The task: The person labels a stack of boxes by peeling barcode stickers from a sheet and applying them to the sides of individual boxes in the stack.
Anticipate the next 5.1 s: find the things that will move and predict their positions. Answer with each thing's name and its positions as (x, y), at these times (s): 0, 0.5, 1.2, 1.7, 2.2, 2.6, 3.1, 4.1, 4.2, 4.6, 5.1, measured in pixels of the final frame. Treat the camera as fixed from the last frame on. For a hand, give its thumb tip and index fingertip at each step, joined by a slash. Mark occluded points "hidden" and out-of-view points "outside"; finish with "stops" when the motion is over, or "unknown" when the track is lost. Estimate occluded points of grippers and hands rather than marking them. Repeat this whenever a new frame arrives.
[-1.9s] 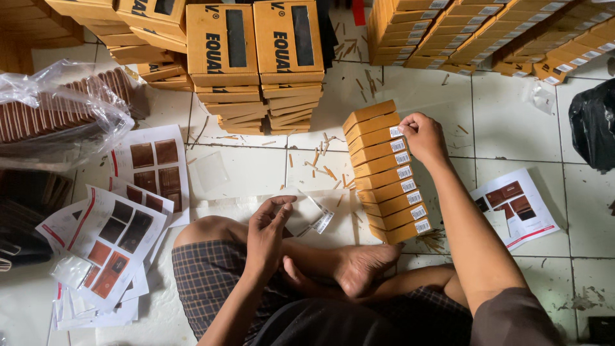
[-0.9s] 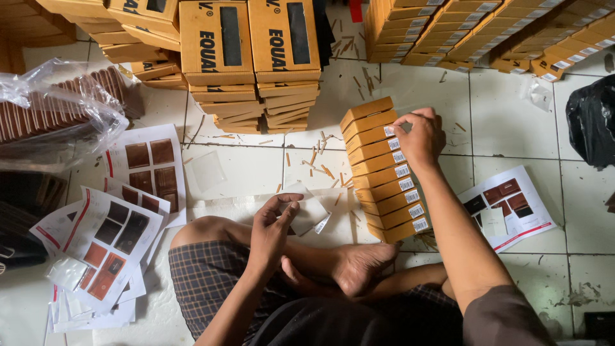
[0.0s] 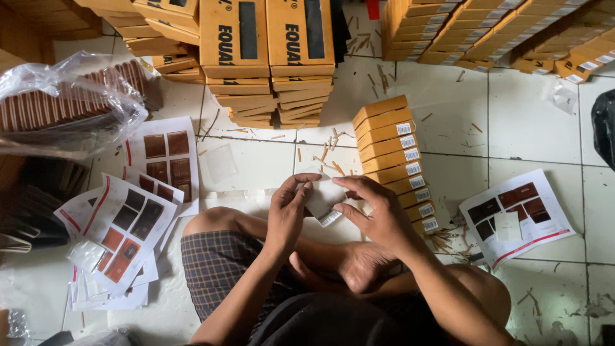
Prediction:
barcode sticker sheet: (325, 200) (328, 205) (327, 195) (306, 200) (310, 207) (310, 206) (310, 207) (326, 201) (325, 203) (329, 203) (318, 215)
left hand: (311, 189)/(319, 183) (325, 191)/(328, 174) (331, 194)/(335, 177) (302, 206)/(308, 200) (315, 235)/(317, 228) (315, 235)/(318, 228) (315, 235)/(317, 229) (323, 197)/(327, 182) (326, 201)/(331, 183) (324, 205)/(335, 181) (294, 214)/(304, 197)
right hand: (336, 211)/(333, 185) (346, 210)/(341, 204) (347, 205)/(343, 203) (411, 123)/(409, 121) (408, 118)/(407, 115) (408, 118)/(406, 114) (406, 119)/(415, 102) (345, 211)/(335, 201) (340, 215)/(335, 199) (340, 214)/(336, 213) (380, 178)/(381, 176)

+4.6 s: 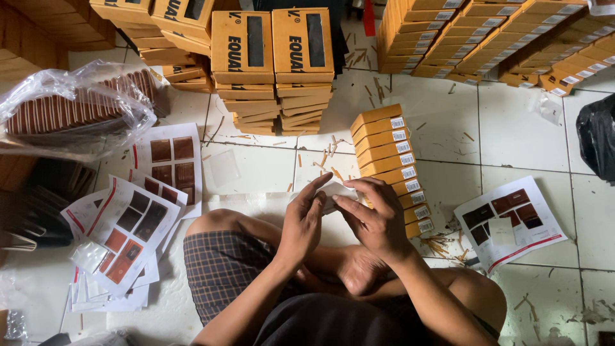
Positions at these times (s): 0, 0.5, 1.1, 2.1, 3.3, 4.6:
barcode sticker sheet: (329, 197) (317, 213) (308, 223) (308, 222) (310, 222) (315, 228)
small barcode sticker: hidden (368, 171) (396, 112) stops
left hand: (323, 198)/(334, 177) (295, 211)/(304, 195) (317, 244)/(323, 233) stops
right hand: (339, 207)/(335, 205) (376, 176)/(377, 174) (403, 112)/(402, 112) (401, 114)/(400, 115) (402, 153)/(412, 117) (429, 248)/(439, 227)

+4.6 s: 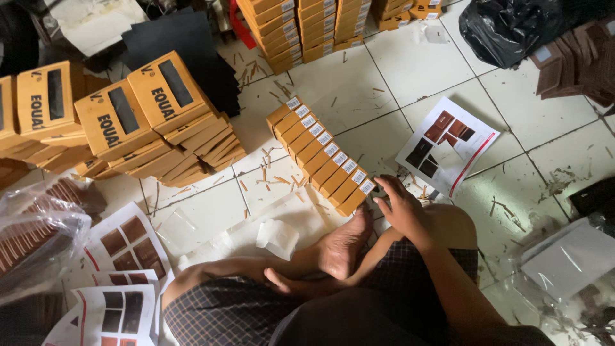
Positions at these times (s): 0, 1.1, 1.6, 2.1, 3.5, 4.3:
stack of orange boxes with barcodes: (320, 157) (320, 157) (320, 157) (324, 165) (402, 84) (470, 30)
right hand: (378, 205)/(376, 183) (375, 199)/(379, 181) (379, 191)/(368, 193) (358, 197)/(364, 183) (402, 135)/(402, 129) (438, 83)/(459, 87)

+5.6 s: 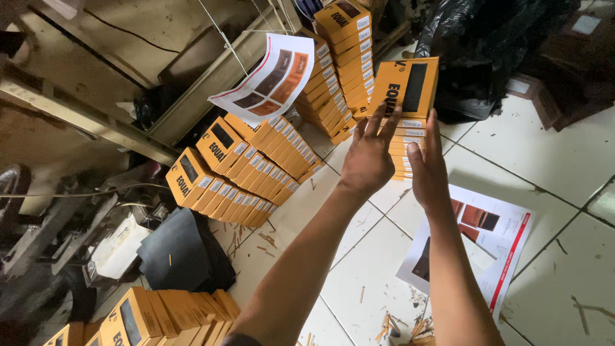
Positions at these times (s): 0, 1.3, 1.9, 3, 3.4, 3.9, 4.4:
stack of orange boxes with barcodes: (404, 120) (422, 130) (398, 122) (396, 114) (395, 111) (401, 111) (408, 117)
left hand: (377, 155)/(398, 113) outside/(397, 338) (382, 337)/(397, 342) unknown
right hand: (410, 142)/(435, 113) (529, 123)/(546, 93) (397, 104)/(409, 74) (393, 94)/(397, 72) (387, 94)/(398, 74) (375, 104)/(404, 79) (373, 156)/(414, 119)

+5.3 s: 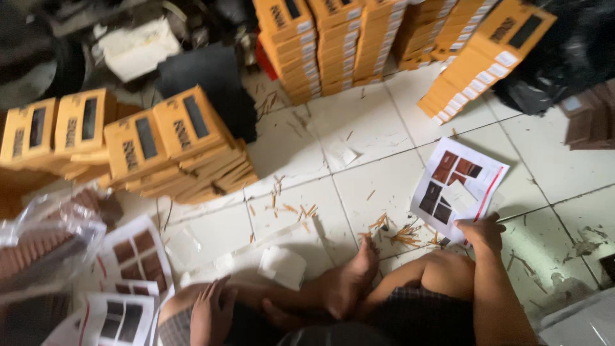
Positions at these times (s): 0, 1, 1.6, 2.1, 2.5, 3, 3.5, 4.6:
stack of orange boxes: (202, 137) (202, 137) (202, 137) (202, 137) (202, 137) (202, 137) (208, 120) (222, 128)
stack of orange boxes: (146, 156) (146, 156) (146, 156) (146, 156) (146, 156) (146, 156) (153, 146) (164, 155)
printed wallet catalog sheet: (458, 189) (385, 211) (412, 217) (439, 235) (412, 219) stops
left hand: (240, 292)/(239, 292) (266, 288)/(260, 252) (268, 286)/(264, 249) (238, 265)/(229, 235) (166, 241)/(150, 226) (125, 196)/(146, 185) (144, 189)/(151, 179) (126, 173)/(153, 170)
right hand: (455, 226)/(492, 225) (424, 235)/(406, 215) (449, 231)/(441, 219) (492, 262)/(492, 238) (327, 205)/(333, 179) (255, 150)/(259, 149) (243, 145)/(245, 149) (258, 141)/(256, 141)

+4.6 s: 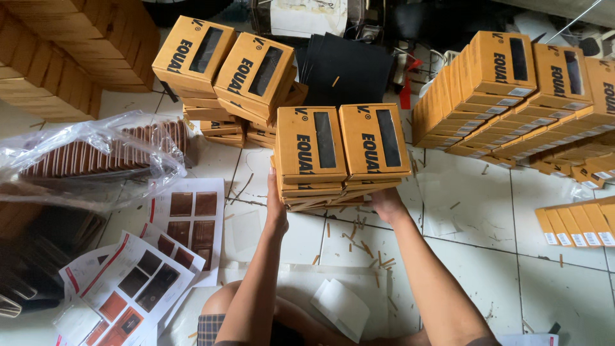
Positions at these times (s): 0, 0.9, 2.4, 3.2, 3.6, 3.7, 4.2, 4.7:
stack of orange boxes: (371, 154) (370, 152) (402, 164) (441, 235) (474, 259) (448, 265) (437, 273) (443, 272)
stack of orange boxes: (309, 157) (303, 148) (306, 143) stops
left hand: (278, 163)/(282, 162) (280, 196)/(282, 208) (356, 198)/(336, 204) (394, 256)/(361, 237) (444, 321)/(437, 321) (438, 319)/(442, 319) (427, 325)/(430, 338) (418, 277)/(388, 252)
right hand: (378, 176)/(369, 171) (356, 204)/(364, 199) (456, 164)/(463, 142) (500, 252)/(494, 249) (467, 189)/(467, 192) (422, 202)/(430, 204) (415, 202)/(414, 189) (480, 293)/(453, 281)

